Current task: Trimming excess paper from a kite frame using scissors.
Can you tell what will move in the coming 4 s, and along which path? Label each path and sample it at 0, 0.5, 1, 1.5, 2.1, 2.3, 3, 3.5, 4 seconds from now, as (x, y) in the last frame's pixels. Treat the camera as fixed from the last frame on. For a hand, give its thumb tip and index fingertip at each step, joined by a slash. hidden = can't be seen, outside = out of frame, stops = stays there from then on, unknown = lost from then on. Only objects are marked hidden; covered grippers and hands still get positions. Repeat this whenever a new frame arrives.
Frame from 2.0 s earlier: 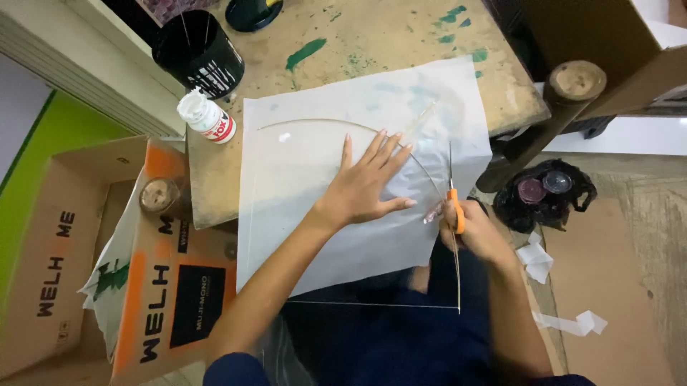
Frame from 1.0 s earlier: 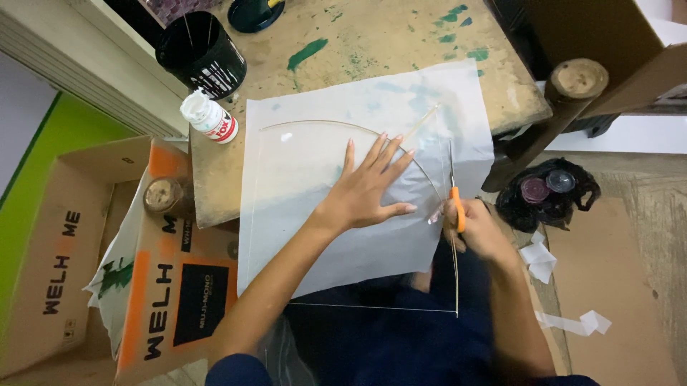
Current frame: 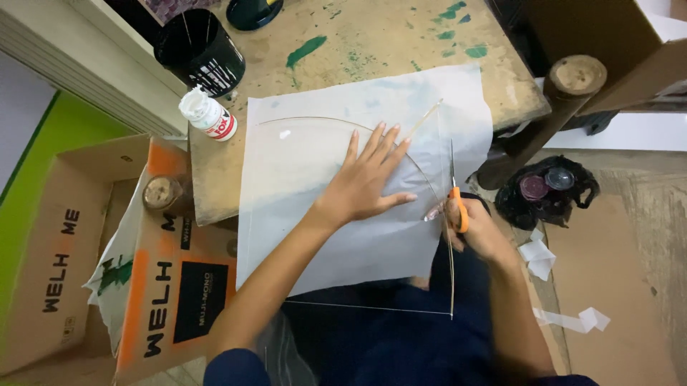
left hand: (416, 198)/(410, 142) (414, 205)/(412, 146) (416, 200)/(412, 147) (415, 201)/(412, 149) (414, 204)/(413, 153) (414, 206)/(413, 154) (414, 207)/(414, 156) (414, 205)/(415, 160) (408, 200)/(415, 161)

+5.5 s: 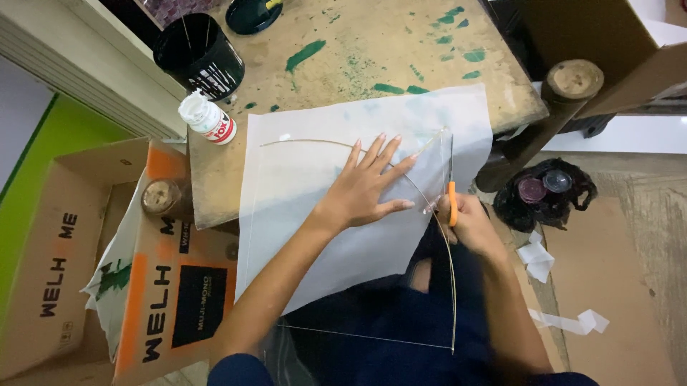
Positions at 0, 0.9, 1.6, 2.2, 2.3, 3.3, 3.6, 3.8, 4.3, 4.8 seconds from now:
white paper kite with bamboo frame: (355, 197) (351, 202) (352, 203) (352, 204) (352, 204) (348, 199) (346, 203) stops
left hand: (414, 206)/(417, 158) (411, 210)/(416, 167) (408, 212)/(416, 168) (409, 213)/(416, 172) (408, 213)/(415, 171) (411, 204)/(423, 161) (404, 213)/(419, 172) (400, 215)/(419, 173) (415, 210)/(419, 177) (418, 209)/(421, 175)
right hand: (434, 200)/(447, 225) (440, 190)/(450, 215) (446, 192)/(455, 214) (448, 187)/(455, 215) (440, 197)/(453, 216) (456, 196)/(451, 214) (452, 198)/(452, 221) (453, 195)/(448, 216) (451, 186)/(457, 214) (452, 190)/(456, 213)

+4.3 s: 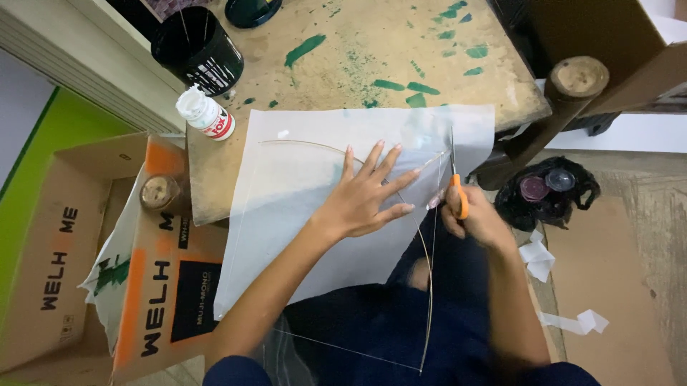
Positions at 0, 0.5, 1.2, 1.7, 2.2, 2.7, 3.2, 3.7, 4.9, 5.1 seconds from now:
orange-handled scissors: (455, 176) (458, 176) (469, 177) (492, 170) (437, 172) (460, 148) (494, 91) (464, 57) (484, 50) (486, 53)
white paper kite with bamboo frame: (343, 200) (339, 199) (334, 191) (333, 191) (335, 191) (349, 164) (377, 100) (372, 86) (368, 75) (368, 73)
left hand: (413, 209)/(418, 175) (416, 208)/(420, 173) (411, 176)/(414, 141) (411, 167)/(412, 136) (387, 162)/(388, 138) (373, 146)/(373, 119) (364, 139)/(356, 113) (352, 109)/(342, 89) (370, 105)/(374, 70) (374, 104)/(365, 73)
right hand: (451, 185)/(456, 213) (452, 189)/(456, 212) (455, 187)/(467, 216) (492, 191)/(449, 197) (442, 191)/(409, 196) (450, 151)/(412, 175) (477, 92)/(452, 88) (431, 67)/(434, 60) (459, 60)/(452, 46) (463, 62)/(456, 49)

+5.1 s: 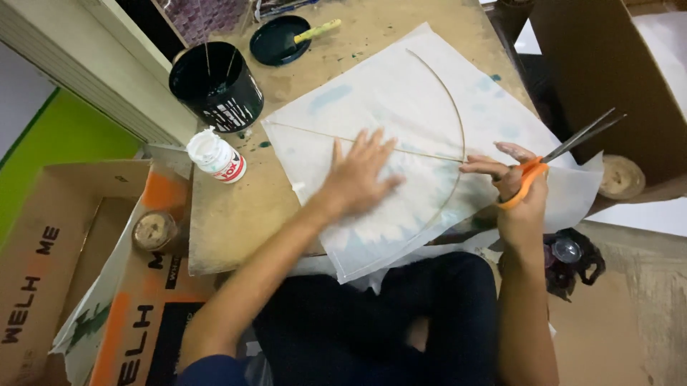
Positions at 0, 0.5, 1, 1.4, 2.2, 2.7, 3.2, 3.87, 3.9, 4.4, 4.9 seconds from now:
orange-handled scissors: (542, 162) (520, 161) (521, 160) (551, 188) (512, 272) (482, 312) (471, 306) (477, 289) (478, 289) (477, 284) (481, 290)
white paper kite with bamboo frame: (406, 151) (407, 151) (404, 139) (387, 131) (398, 160) (401, 179) (398, 180) (396, 177) stops
left hand: (407, 181)/(399, 143) (422, 204)/(414, 157) (404, 192)/(414, 144) (366, 170)/(367, 121) (442, 235)/(451, 198) (445, 240)/(451, 201) (446, 246)/(448, 218) (446, 227)/(447, 197) stops
right hand: (518, 169)/(506, 146) (499, 174)/(488, 151) (498, 173)/(484, 147) (530, 206)/(510, 172) (498, 303)/(460, 258) (480, 339)/(439, 310) (474, 328)/(432, 308) (475, 307)/(447, 303) (475, 306)/(449, 304) (471, 301)/(450, 303) (484, 306)/(457, 310)

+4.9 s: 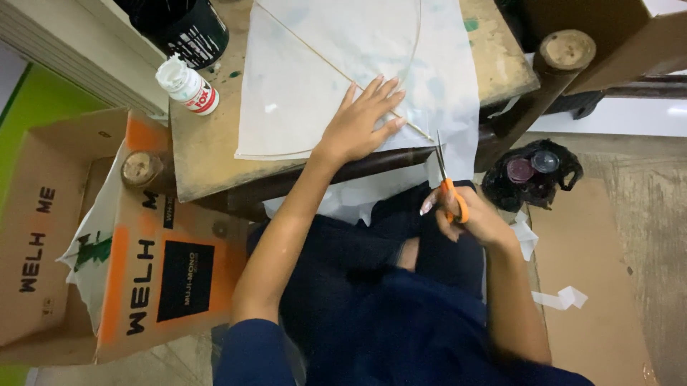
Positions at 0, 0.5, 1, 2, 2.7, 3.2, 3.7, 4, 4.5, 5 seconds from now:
orange-handled scissors: (445, 179) (443, 170) (442, 172) (437, 171) (440, 168) (439, 166) (438, 168) (440, 164) (440, 160) (440, 156)
right hand: (447, 190)/(427, 206) (438, 185)/(426, 199) (431, 182)/(421, 198) (423, 186)/(420, 203) (433, 181)/(421, 196) (432, 178)/(420, 191) (425, 184)/(425, 202) (434, 174)/(423, 194) (429, 177)/(431, 197) (430, 172)/(432, 193)

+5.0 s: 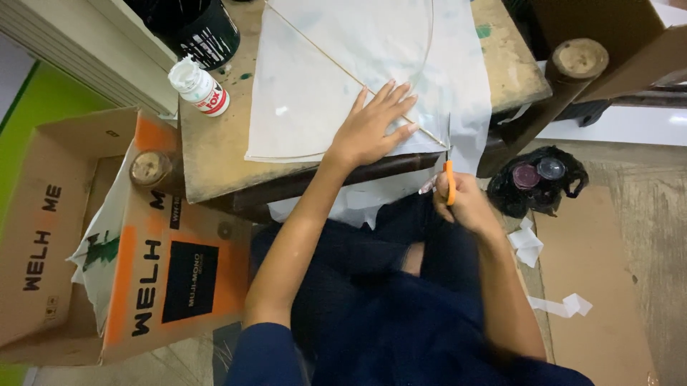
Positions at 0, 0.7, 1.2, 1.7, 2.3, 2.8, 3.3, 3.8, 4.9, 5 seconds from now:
white paper kite with bamboo frame: (365, 78) (367, 76) (365, 81) (365, 85) (364, 87) (364, 89) (363, 90) (360, 96) (360, 107) (361, 108)
left hand: (417, 128)/(417, 101) (411, 142)/(417, 111) (411, 146)/(417, 116) (411, 153)/(416, 124) (409, 155)/(415, 121) (407, 129)/(414, 103) (405, 132)/(414, 106) (404, 139)/(414, 111) (407, 150)/(416, 120) (406, 151)/(416, 121)

